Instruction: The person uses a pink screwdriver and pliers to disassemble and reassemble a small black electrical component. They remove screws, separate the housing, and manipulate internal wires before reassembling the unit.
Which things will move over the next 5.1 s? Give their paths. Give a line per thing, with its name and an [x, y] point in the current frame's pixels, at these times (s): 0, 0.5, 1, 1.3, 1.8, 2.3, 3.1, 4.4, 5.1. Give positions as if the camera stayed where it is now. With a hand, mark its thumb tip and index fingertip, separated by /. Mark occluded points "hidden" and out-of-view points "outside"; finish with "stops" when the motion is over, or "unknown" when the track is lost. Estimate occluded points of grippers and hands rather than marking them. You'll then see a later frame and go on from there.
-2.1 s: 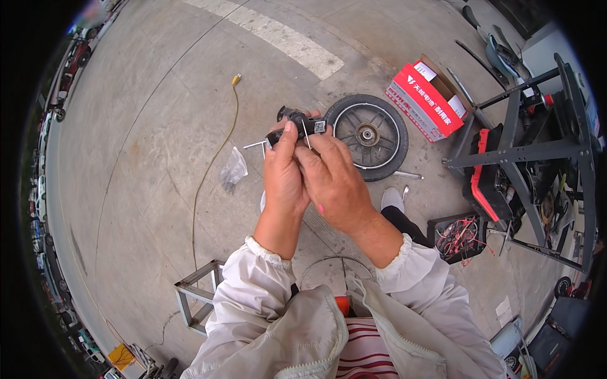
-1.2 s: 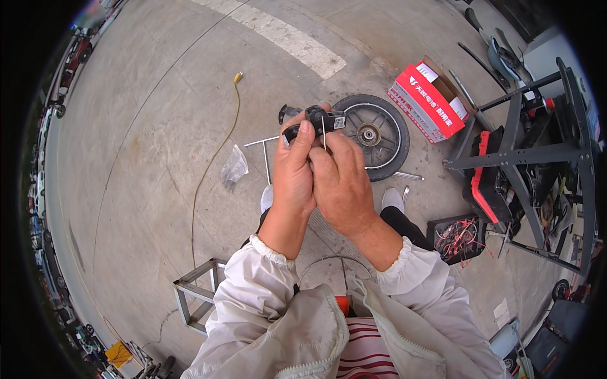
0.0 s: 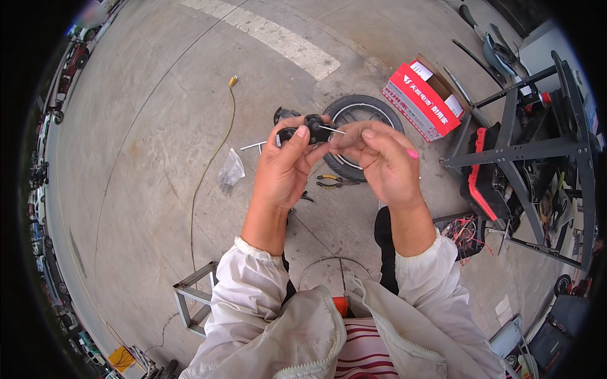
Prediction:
small black electrical component with QR label: [312, 130] [305, 125] [288, 123] [291, 122] [312, 131] [311, 140] [319, 144] [321, 136] [318, 139]
pink-handled screwdriver: [408, 152] [313, 143] [310, 181] [325, 144] [339, 129] [333, 133] [336, 142] hidden hidden
left hand: [303, 126]/[309, 117] [295, 124]/[297, 118] [280, 121]/[285, 114] [278, 123]/[284, 114] [301, 131]/[305, 120] [303, 131]/[304, 122] [315, 139]/[305, 129] [322, 140]/[311, 116] [324, 144]/[313, 120]
right hand: [368, 135]/[344, 138] [309, 168]/[306, 149] [297, 194]/[292, 151] [329, 152]/[318, 126] [358, 132]/[350, 125] [352, 138]/[345, 130] [334, 149]/[339, 143] [335, 144]/[335, 133] [336, 147]/[335, 137]

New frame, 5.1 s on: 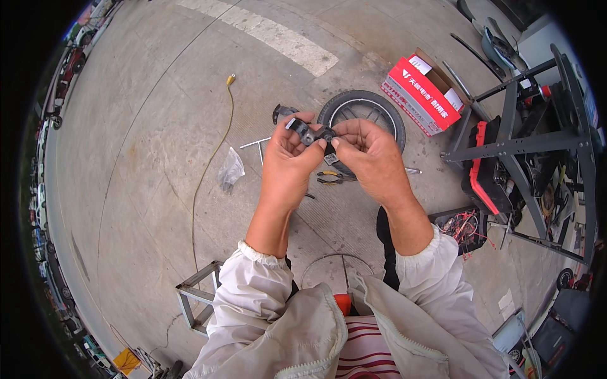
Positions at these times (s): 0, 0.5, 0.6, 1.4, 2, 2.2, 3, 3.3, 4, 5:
small black electrical component with QR label: [318, 135] [309, 128] [309, 128] [314, 134] [310, 130] [311, 129] [312, 134] [303, 128] [302, 125] [308, 127]
pink-handled screwdriver: hidden hidden [338, 124] hidden hidden hidden [337, 154] [337, 129] [325, 135] [325, 137]
left hand: [324, 140]/[312, 116] [314, 133]/[302, 114] [313, 134]/[301, 114] [323, 140]/[305, 117] [321, 137]/[294, 102] [321, 142]/[298, 105] [321, 149]/[304, 111] [310, 137]/[294, 112] [307, 133]/[287, 112] [304, 128]/[300, 107]
right hand: [336, 142]/[335, 132] [347, 132]/[342, 124] [344, 133]/[342, 125] [335, 140]/[335, 133] [335, 143]/[335, 133] [335, 143]/[337, 135] [332, 149]/[337, 139] [338, 139]/[339, 130] stops

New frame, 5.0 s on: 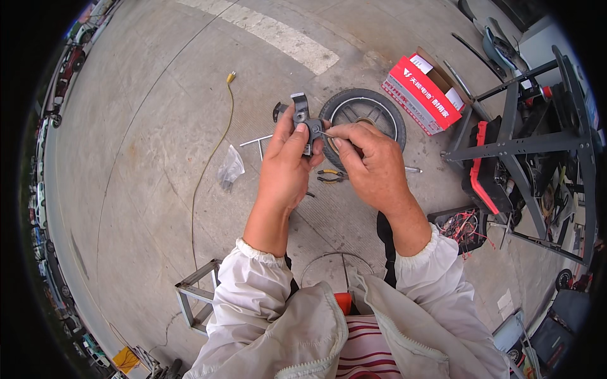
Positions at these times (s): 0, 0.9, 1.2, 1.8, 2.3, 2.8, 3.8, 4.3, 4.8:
left hand: [306, 126]/[301, 105] [306, 128]/[309, 112] [302, 126]/[309, 112] [300, 126]/[305, 113] [309, 128]/[312, 114] [313, 129]/[318, 119] [318, 140]/[311, 132] [317, 140]/[312, 133] [305, 128]/[305, 124]
right hand: [342, 142]/[334, 133] [345, 148]/[334, 135] [339, 149]/[330, 129] [330, 142]/[326, 129] [330, 141]/[326, 134] [341, 143]/[336, 132] [348, 153]/[341, 145] [348, 153]/[338, 143] [337, 142]/[334, 133]

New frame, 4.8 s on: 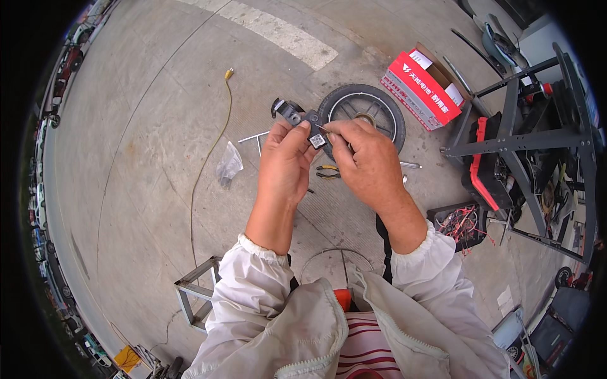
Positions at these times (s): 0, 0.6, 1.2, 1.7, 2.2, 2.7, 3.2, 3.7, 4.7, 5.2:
small black electrical component with QR label: [306, 119] [306, 120] [306, 121] [311, 124] [313, 123] [310, 122] [311, 122] [321, 125] [316, 124] [315, 124]
pink-handled screwdriver: [324, 130] [325, 126] [324, 127] [329, 129] [330, 130] [329, 131] [343, 125] [341, 127] [338, 132] [339, 134]
left hand: [303, 123]/[303, 120] [305, 124]/[300, 124] [306, 123]/[305, 125] [315, 127]/[309, 123] [318, 128]/[310, 123] [317, 129]/[307, 126] [311, 126]/[307, 117] [325, 132]/[317, 118] [321, 131]/[318, 115] [324, 135]/[315, 112]

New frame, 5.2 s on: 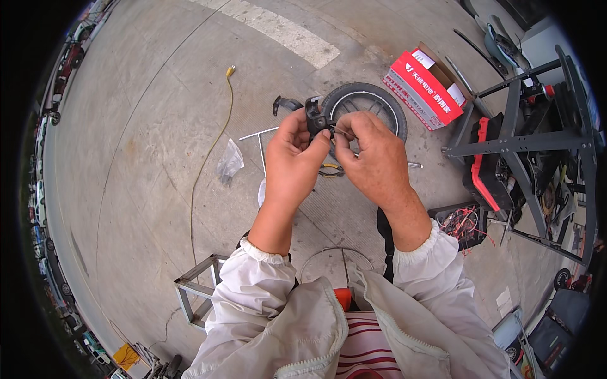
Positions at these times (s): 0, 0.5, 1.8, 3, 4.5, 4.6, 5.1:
pink-handled screwdriver: [342, 132] [347, 133] hidden hidden [368, 144] stops

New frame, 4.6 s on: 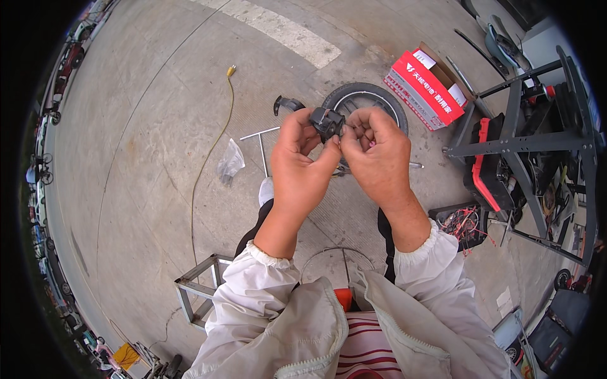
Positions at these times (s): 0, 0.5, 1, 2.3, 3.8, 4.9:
small black electrical component with QR label: [326, 123] [325, 123] [329, 126] [323, 122] [321, 126] [304, 117]
pink-handled screwdriver: [371, 144] [371, 144] [372, 146] [363, 147] hidden [327, 126]
left hand: [338, 138]/[322, 113] [337, 137]/[321, 113] [336, 139]/[324, 115] [331, 132]/[319, 113] [331, 134]/[325, 116] [312, 125]/[305, 106]
right hand: [348, 129]/[351, 123] [347, 129]/[350, 123] [349, 131]/[351, 127] [339, 134]/[343, 115] [340, 133]/[338, 131] [343, 136]/[334, 125]

